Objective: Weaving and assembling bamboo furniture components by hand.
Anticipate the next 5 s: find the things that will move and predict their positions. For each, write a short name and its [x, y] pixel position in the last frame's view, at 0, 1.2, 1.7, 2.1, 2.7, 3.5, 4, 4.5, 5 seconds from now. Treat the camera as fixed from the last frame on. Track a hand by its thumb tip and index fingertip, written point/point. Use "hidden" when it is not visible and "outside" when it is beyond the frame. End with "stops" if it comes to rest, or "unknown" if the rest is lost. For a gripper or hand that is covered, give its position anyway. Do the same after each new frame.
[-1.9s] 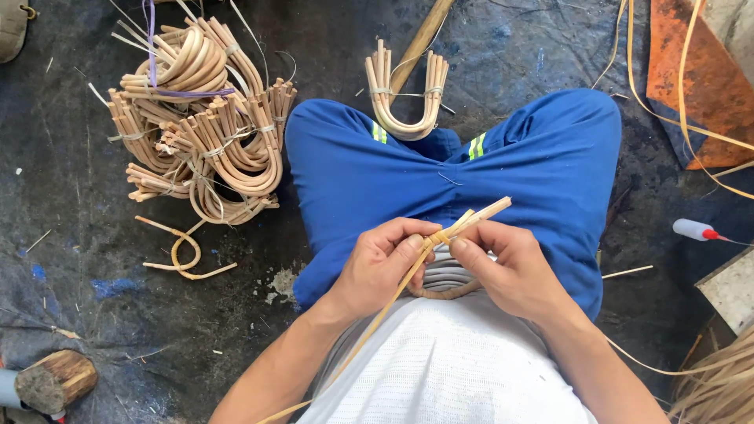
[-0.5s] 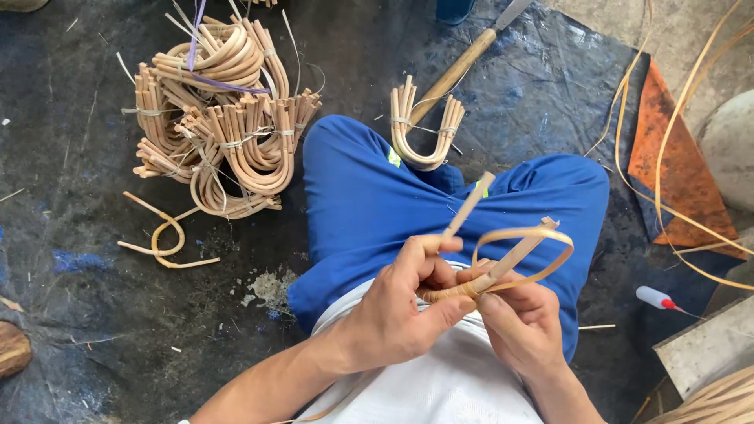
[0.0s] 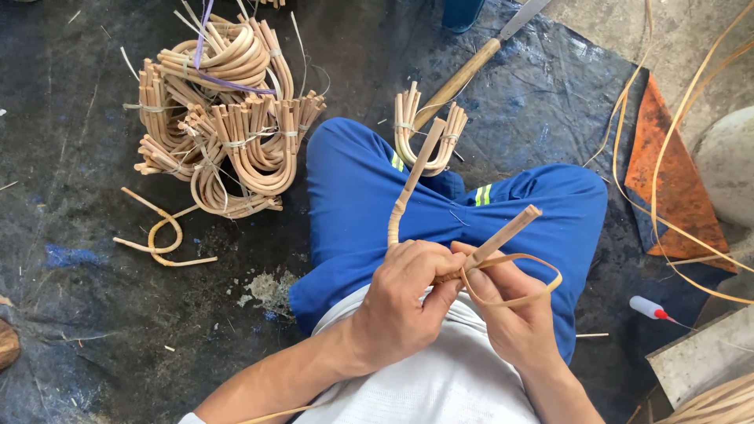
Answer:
wrapped U-shaped rattan piece: [448, 261] [454, 247] [468, 228] [444, 175] [499, 200] [511, 214] [486, 218] [489, 243] [474, 239]
thin rattan binding strip: [536, 277] [328, 383] [406, 321] [424, 243] [474, 197] [467, 336] [342, 244] [369, 267] [343, 305]
left hand: [458, 280]/[458, 266] [452, 260]/[458, 242] [427, 199]/[442, 193] [385, 141]/[405, 134] [463, 183]/[478, 169] [488, 203]/[498, 194] [460, 189]/[467, 189] [380, 153]/[384, 157] [465, 263]/[468, 228]
right hand: [475, 278]/[461, 252] [466, 271]/[468, 259] [442, 261]/[449, 251] [451, 292]/[462, 295] [470, 225]/[485, 234] [491, 226]/[486, 223] [466, 219]/[472, 232] [462, 245]/[456, 242] [468, 264]/[463, 273]

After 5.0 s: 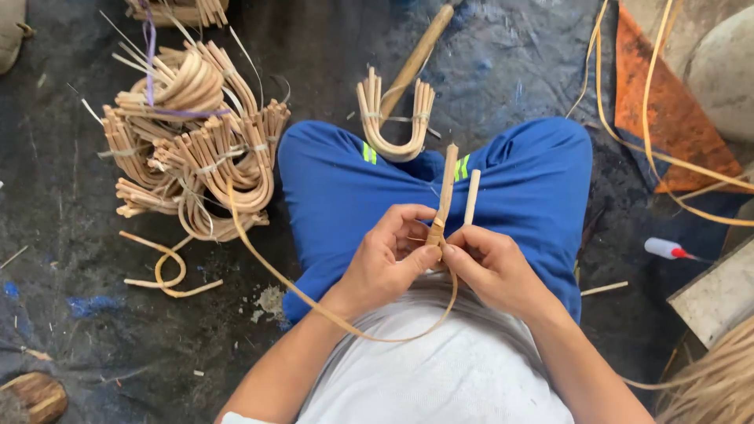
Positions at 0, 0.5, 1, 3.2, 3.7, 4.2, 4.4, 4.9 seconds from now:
wrapped U-shaped rattan piece: [445, 224] [446, 233] [440, 249] hidden hidden hidden [440, 245] [501, 225]
thin rattan binding strip: [324, 312] [343, 320] [330, 347] hidden hidden hidden [594, 204] [561, 158]
left hand: [435, 249]/[434, 214] [438, 262]/[435, 235] [436, 264]/[430, 224] unknown
right hand: [447, 250]/[445, 260] [443, 265]/[441, 245] [450, 263]/[441, 255] unknown

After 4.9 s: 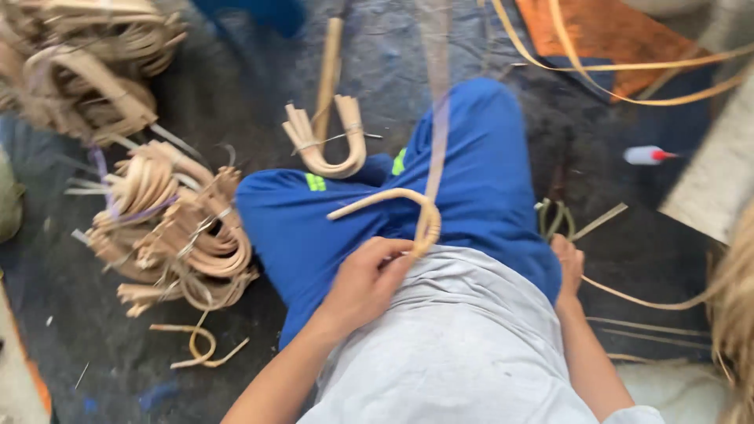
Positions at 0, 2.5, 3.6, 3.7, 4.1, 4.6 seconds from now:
wrapped U-shaped rattan piece: [412, 210] [127, 388] [140, 378] [140, 378] [140, 378] hidden
thin rattan binding strip: [438, 130] [112, 281] hidden hidden hidden hidden
small bundle of U-shaped rattan rods: [328, 147] [328, 147] [350, 149] [351, 149] [347, 143] [285, 156]
left hand: [405, 263]/[409, 242] [145, 378]/[145, 385] [376, 186]/[366, 171] [373, 173]/[367, 166] [348, 172]/[364, 154] [319, 172]/[311, 169]

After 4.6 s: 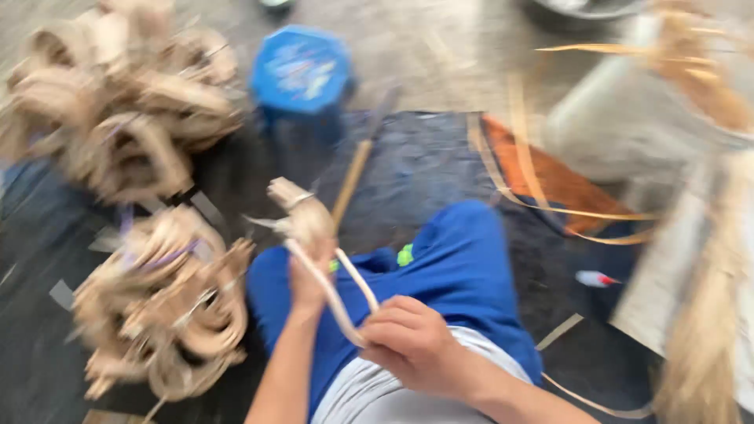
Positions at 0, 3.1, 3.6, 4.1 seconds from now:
small bundle of U-shaped rattan rods: [300, 218] [333, 230] stops
bare U-shaped rattan rod: [344, 309] hidden hidden [256, 243]
long flat rattan strip: hidden [457, 289] [558, 331] [411, 254]
right hand: [368, 339]/[371, 324] [655, 216]/[625, 221] outside/[740, 215] [401, 268]/[400, 264]

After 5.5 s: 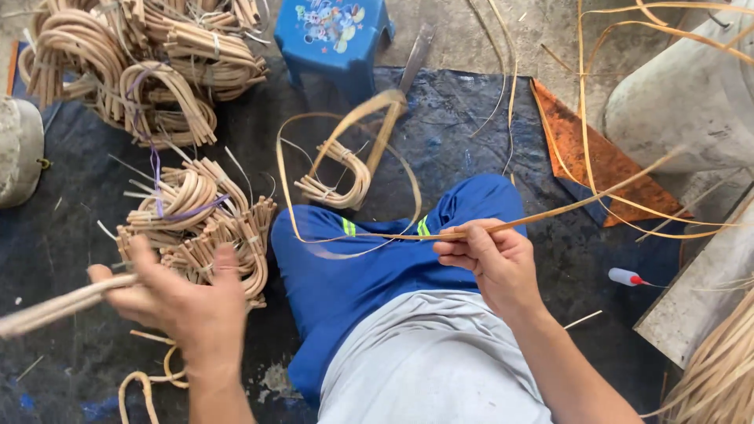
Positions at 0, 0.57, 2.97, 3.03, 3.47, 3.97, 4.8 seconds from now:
bare U-shaped rattan rod: [65, 304] hidden [400, 147] stops
long flat rattan strip: [471, 233] [519, 246] [419, 238] [436, 246] [446, 249] [432, 249] hidden
left hand: [227, 239]/[133, 238] [356, 267]/[355, 265] [346, 181]/[347, 181] [365, 187]/[365, 186] [421, 223]/[417, 210] [350, 183]/[349, 174] [326, 225]/[315, 214]
right hand: [478, 228]/[461, 231] [553, 248]/[529, 245] [657, 330]/[647, 314] [646, 327]/[636, 311] [494, 302]/[491, 293] [567, 366]/[566, 348] outside

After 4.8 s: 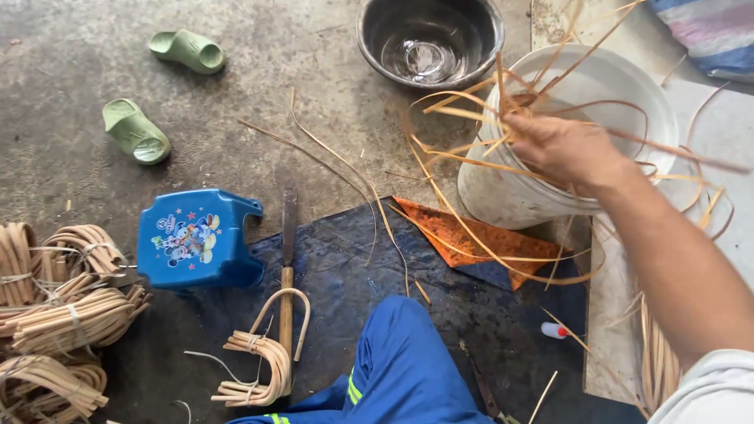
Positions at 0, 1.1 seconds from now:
right hand: [507, 158]/[507, 115] [379, 208]/[377, 206]

